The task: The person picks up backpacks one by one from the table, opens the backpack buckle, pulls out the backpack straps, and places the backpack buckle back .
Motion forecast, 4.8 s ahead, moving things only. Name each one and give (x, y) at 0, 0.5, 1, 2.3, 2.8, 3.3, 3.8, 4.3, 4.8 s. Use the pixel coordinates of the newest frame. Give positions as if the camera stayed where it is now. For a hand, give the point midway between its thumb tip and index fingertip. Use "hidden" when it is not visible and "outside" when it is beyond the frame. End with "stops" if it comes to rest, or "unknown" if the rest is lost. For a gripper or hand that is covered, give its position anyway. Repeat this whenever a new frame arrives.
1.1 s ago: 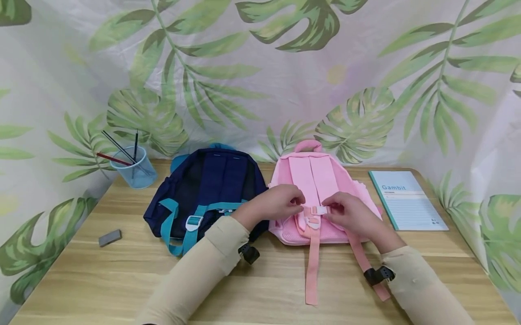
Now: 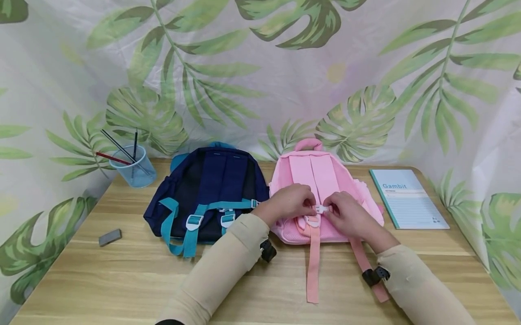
pink chest strap with white pronged buckle: (317, 209) (317, 209) (317, 208) (318, 209) (319, 209) (320, 205) (319, 198) (320, 193) (320, 191)
pink strap with white socket buckle: (325, 209) (325, 210) (328, 208) (336, 209) (336, 209) (335, 208) (332, 206) hidden hidden
left hand: (304, 209) (305, 210) (305, 210) (306, 210) (306, 210) (306, 207) (306, 200) (306, 195) (306, 194)
right hand: (315, 209) (315, 209) (317, 209) (330, 207) (329, 208) (327, 205) (319, 205) (313, 207) (314, 205)

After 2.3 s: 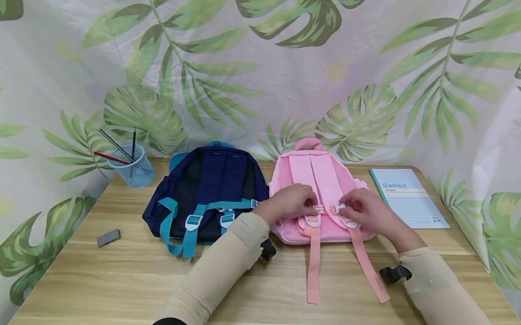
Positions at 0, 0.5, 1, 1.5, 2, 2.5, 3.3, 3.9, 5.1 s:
pink chest strap with white pronged buckle: (318, 209) (319, 209) (320, 205) (319, 198) (320, 193) (320, 191) stops
left hand: (306, 210) (306, 210) (306, 207) (306, 199) (307, 195) (306, 194) stops
right hand: (330, 207) (329, 207) (327, 205) (319, 205) (313, 207) (314, 205) (321, 190) stops

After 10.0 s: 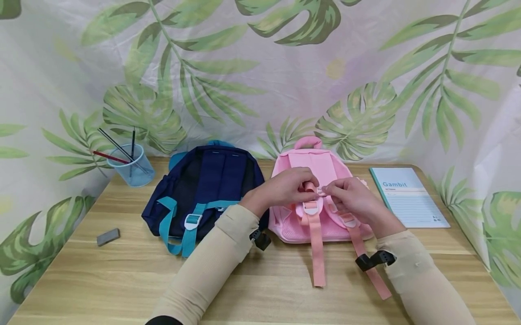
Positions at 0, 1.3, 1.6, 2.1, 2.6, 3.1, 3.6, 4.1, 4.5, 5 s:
right hand: (315, 194) (315, 191) (315, 190) (314, 188) (315, 187) (317, 185) (319, 184) (319, 185) (318, 190) (315, 188)

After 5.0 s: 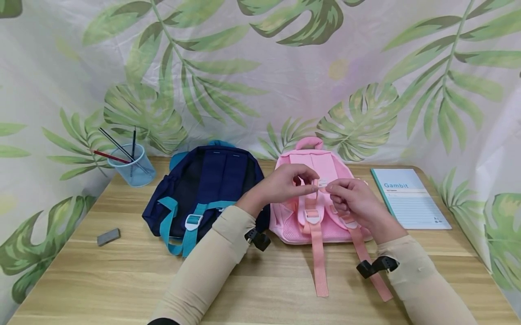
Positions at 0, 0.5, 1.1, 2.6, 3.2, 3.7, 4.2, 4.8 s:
left hand: (307, 185) (307, 187) (307, 185) (309, 192) (309, 196) (309, 198) (309, 200) (307, 205)
right hand: (316, 189) (315, 188) (318, 190) (316, 184) (318, 183) stops

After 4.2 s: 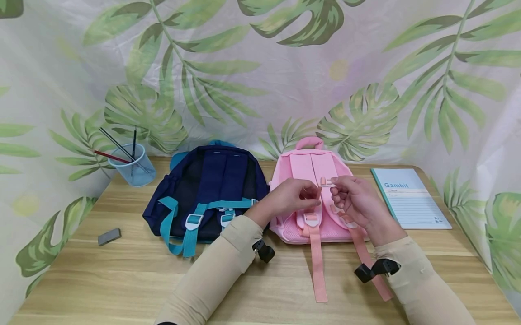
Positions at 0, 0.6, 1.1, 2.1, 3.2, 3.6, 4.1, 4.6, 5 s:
left hand: (309, 200) (307, 205) (311, 188) (310, 184) (310, 185) (310, 185) (310, 186) (312, 194) (311, 195)

